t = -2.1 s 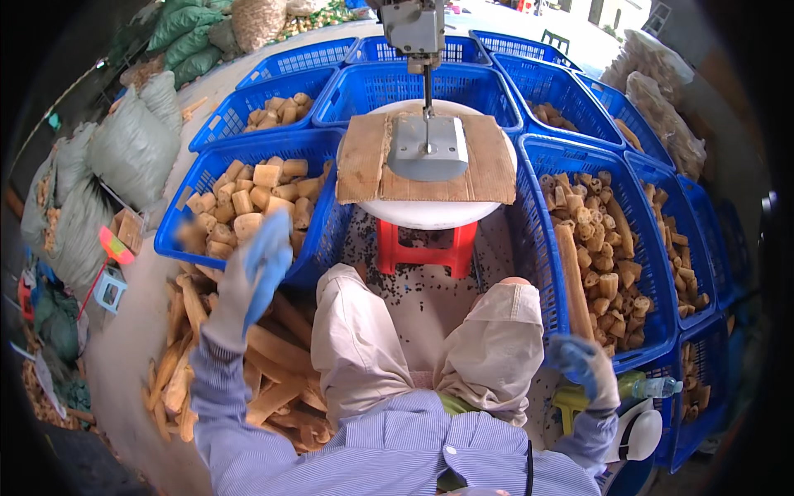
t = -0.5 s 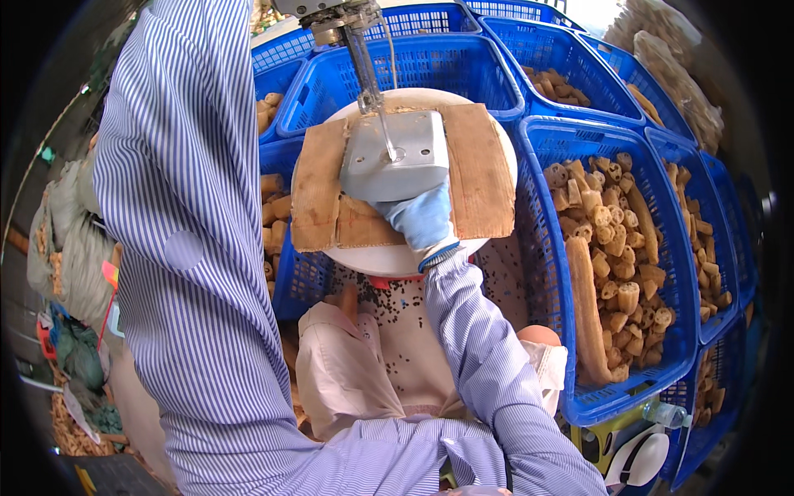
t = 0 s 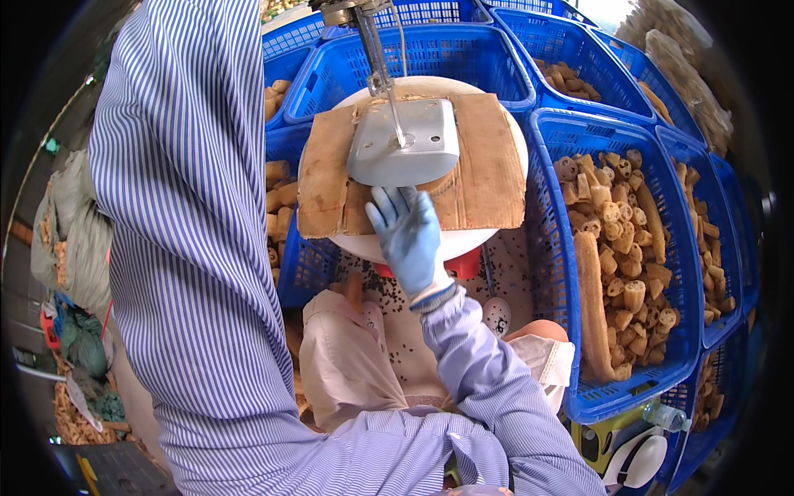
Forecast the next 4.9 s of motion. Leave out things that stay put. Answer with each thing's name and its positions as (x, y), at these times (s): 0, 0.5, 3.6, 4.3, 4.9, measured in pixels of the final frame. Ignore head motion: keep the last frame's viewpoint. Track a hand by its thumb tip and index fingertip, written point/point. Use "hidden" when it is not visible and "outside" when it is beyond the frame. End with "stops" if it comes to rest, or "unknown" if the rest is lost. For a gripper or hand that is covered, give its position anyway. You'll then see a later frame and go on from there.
long dried loofah: (592, 310) (592, 310) (633, 306) (586, 275) (586, 275)
left hand: outside outside (235, 17)/(210, 22) (318, 187)/(330, 176) (319, 192)/(325, 181)
right hand: (422, 193)/(399, 176) (320, 196)/(330, 162) (625, 300)/(649, 276) (520, 177)/(506, 176) (506, 184)/(501, 174)

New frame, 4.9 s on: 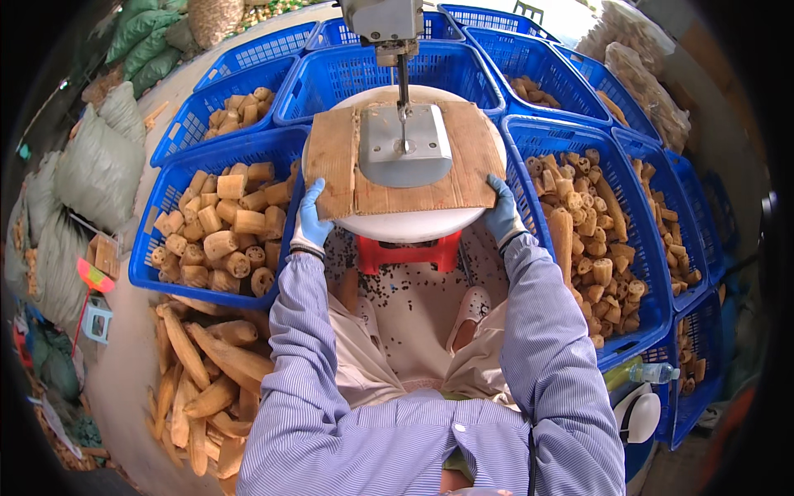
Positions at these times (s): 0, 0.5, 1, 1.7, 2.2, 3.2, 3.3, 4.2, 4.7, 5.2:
long dried loofah: (562, 250) (562, 250) (562, 250) (561, 264) (598, 254) (552, 272) (572, 243) (521, 251) (573, 149) (510, 84)
left hand: (320, 182)/(324, 174) (323, 183)/(329, 176) (323, 186)/(326, 174) (347, 232)/(341, 202) (389, 259)/(371, 220) (429, 323)/(421, 286) (428, 316)/(411, 272) (401, 257)/(402, 241) (367, 17)/outside unknown
right hand: (489, 176)/(482, 170) (493, 175)/(482, 169) (492, 180)/(483, 174) (554, 273)/(577, 257) (594, 246)/(599, 239) (544, 268)/(558, 255) (555, 252)/(580, 221) (459, 261)/(441, 239) (519, 143)/(543, 81) (464, 58)/(487, 43)

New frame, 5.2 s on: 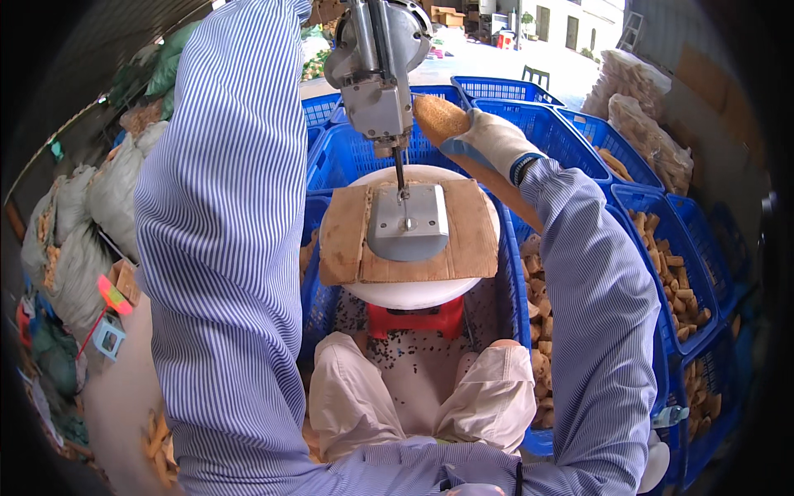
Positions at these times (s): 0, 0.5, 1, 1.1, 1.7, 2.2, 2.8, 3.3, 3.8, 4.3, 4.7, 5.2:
long dried loofah: (486, 164) (522, 180) (482, 233) (481, 231) (481, 231) (473, 228) (474, 221) (476, 211) (599, 305) (584, 321) (484, 256) (448, 224)
right hand: (450, 142)/(473, 125) (499, 202)/(488, 147) (460, 259)/(442, 212) (451, 266)/(442, 211) (438, 257)/(433, 208) (435, 252)/(433, 209) (430, 240)/(432, 201) (428, 227)/(432, 189) (564, 322)/(573, 262) (538, 347)/(543, 290) (481, 282)/(470, 229) (444, 248)/(433, 206)

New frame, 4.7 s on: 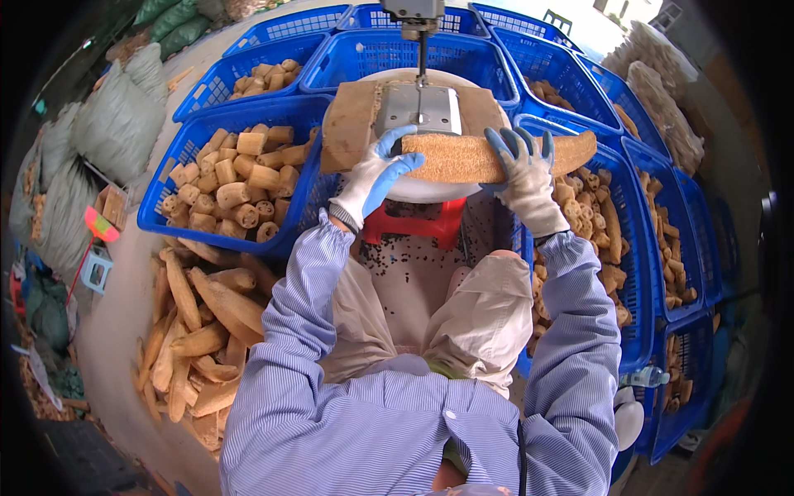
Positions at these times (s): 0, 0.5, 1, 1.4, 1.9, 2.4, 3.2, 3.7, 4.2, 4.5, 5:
long dried loofah: (499, 159) (461, 125) (462, 121) (458, 116) (459, 113) (480, 114) (469, 150) (464, 143) (458, 123) (457, 122) (455, 111)
left hand: (424, 158)/(420, 134) (394, 132)/(382, 109) (396, 124)/(384, 101) (395, 111)/(390, 97) (390, 91)/(387, 96) (386, 84)/(380, 92) (404, 142)/(401, 125) (405, 149)/(394, 120) (396, 134)/(389, 109) (394, 130)/(387, 104) (396, 107)/(387, 91)
right hand: (491, 187)/(486, 130) (453, 150)/(447, 106) (447, 150)/(448, 101) (445, 138)/(449, 94) (440, 125)/(452, 91) (437, 114)/(454, 91) (446, 183)/(439, 126) (448, 168)/(445, 120) (453, 145)/(445, 104) (447, 147)/(444, 104) (442, 127)/(449, 93)

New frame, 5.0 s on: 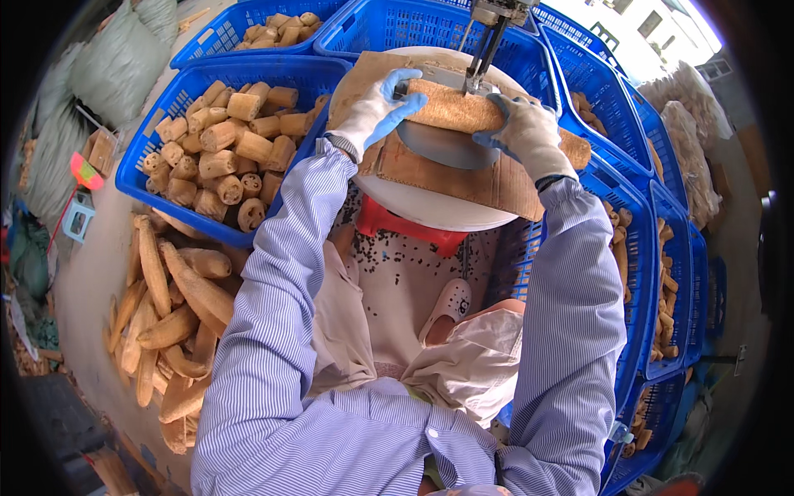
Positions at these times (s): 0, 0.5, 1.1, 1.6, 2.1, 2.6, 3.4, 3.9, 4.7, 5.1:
long dried loofah: (499, 120) (523, 131) (480, 146) (473, 137) (471, 123) (488, 110) (460, 156) (440, 129) (438, 128) (436, 122)
left hand: (430, 100)/(421, 75) (340, 49)/(290, 55) (430, 137)/(417, 96) (420, 132)/(406, 93) (411, 111)/(418, 89) (420, 77)/(424, 75) (421, 147)/(405, 104) (402, 121)/(389, 88) (397, 124)/(400, 100) (397, 119)/(403, 94)
right hand: (479, 135)/(495, 95) (485, 141)/(499, 97) (487, 178)/(497, 114) (482, 165)/(483, 112) (480, 156)/(481, 105) (478, 125)/(491, 92) (465, 190)/(490, 120) (468, 155)/(484, 121) (466, 153)/(478, 123) (466, 145)/(476, 120)

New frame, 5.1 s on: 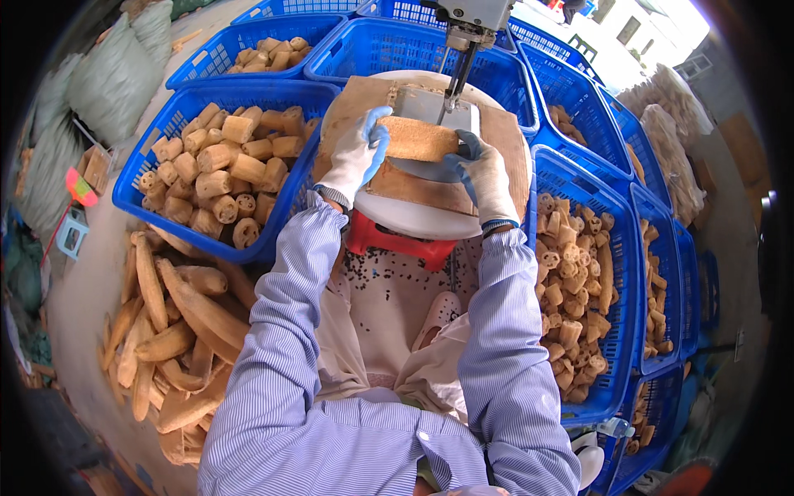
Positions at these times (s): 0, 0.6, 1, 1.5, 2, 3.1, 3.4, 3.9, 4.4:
long dried loofah: (419, 140) (416, 120) (339, 99) (178, 4) hidden hidden hidden hidden hidden
tapered dried loofah: (149, 281) (149, 281) (149, 281) (149, 281) (149, 281) (131, 229) (384, 207) (500, 178) (491, 166)
small loofah end stub: hidden (451, 125) (493, 126) (587, 186) (615, 221) hidden hidden hidden hidden
left hand: (383, 138)/(388, 115) (389, 110)/(389, 96) (310, 105)/(343, 100) (206, 36)/(151, 48) (205, 258)/(168, 253) (148, 293)/(152, 274) (300, 243)/(304, 222) (411, 173)/(412, 140) (426, 146)/(424, 129)
right hand: (447, 160)/(457, 137) (447, 136)/(457, 118) (499, 137)/(507, 124) (590, 204)/(597, 194) (600, 225)/(599, 217) (612, 230)/(611, 217) (450, 248)/(504, 191) (457, 186)/(465, 144) (450, 168)/(463, 135)

